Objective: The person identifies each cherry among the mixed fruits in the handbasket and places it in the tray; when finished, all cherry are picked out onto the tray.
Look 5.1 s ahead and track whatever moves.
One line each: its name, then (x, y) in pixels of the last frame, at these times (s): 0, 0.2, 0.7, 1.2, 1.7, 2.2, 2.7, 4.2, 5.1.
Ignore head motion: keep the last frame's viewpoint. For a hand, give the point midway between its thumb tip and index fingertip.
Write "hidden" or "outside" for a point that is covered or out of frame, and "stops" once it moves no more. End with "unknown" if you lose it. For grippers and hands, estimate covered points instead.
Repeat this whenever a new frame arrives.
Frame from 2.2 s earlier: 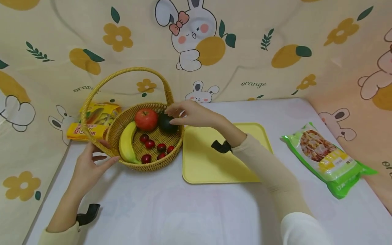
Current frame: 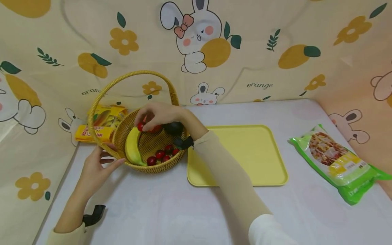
dark red cherry: (141, 127) (163, 107) (200, 126) (200, 131) stops
red cherry: (160, 155) (160, 155) (160, 155) (160, 155) (160, 155) (160, 155) (160, 155) (155, 151) (216, 119)
right hand: (144, 128) (164, 109) (202, 127) (203, 133) (202, 135) (201, 121) (150, 135) (155, 152) (216, 119)

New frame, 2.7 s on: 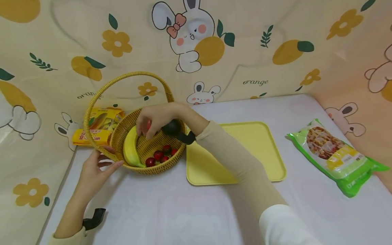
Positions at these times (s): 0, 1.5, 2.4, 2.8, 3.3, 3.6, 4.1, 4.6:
red cherry: (158, 155) (152, 152) (212, 118) (215, 126) (215, 130) stops
right hand: (147, 136) (152, 153) (213, 118) (218, 126) (217, 131) (218, 133) (216, 131) (153, 127)

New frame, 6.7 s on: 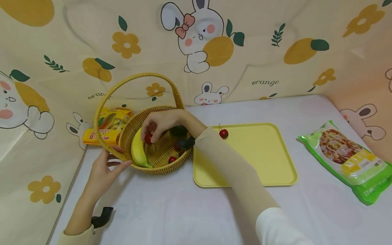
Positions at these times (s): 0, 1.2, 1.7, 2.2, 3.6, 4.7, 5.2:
red cherry: (148, 138) (245, 128) (242, 132) stops
red cherry: (172, 160) (172, 160) (172, 160) (172, 160) (172, 160) (171, 159) (156, 156)
right hand: (151, 141) (245, 131) (243, 134) (243, 132) (161, 152) (169, 163) (158, 157)

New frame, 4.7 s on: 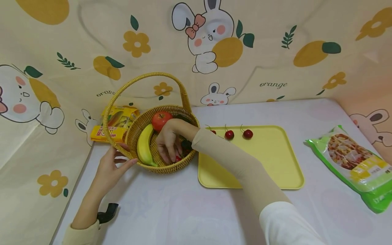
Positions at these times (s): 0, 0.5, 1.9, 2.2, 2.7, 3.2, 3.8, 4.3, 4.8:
red cherry: (177, 159) (162, 155) (268, 124) (266, 131) (265, 134) stops
right hand: (175, 163) (164, 156) (269, 125) (267, 133) (266, 137) (266, 138) (208, 125) (175, 145) (179, 150)

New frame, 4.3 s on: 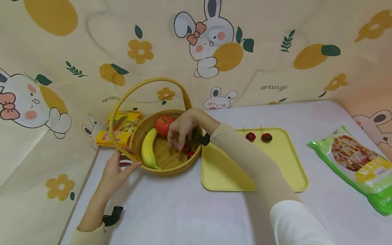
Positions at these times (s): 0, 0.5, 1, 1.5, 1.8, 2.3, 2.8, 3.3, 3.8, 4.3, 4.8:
red cherry: (186, 149) (186, 149) (185, 148) (180, 132) (176, 121) (217, 146) (219, 157) stops
right hand: (178, 148) (182, 153) (189, 156) (183, 151) (177, 130) (217, 149) (219, 161) (219, 162) (219, 160) (177, 145) (177, 163)

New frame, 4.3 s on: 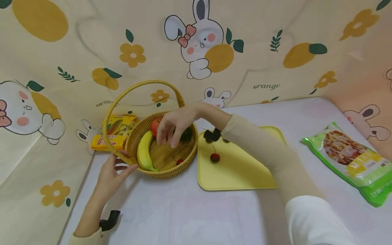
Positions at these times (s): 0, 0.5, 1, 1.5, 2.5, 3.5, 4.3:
red cherry: (179, 162) (179, 162) (170, 163) (151, 142) (235, 143) (239, 154) (238, 156)
right hand: (171, 146) (173, 164) (176, 166) (158, 148) (236, 146) (240, 157) (239, 160)

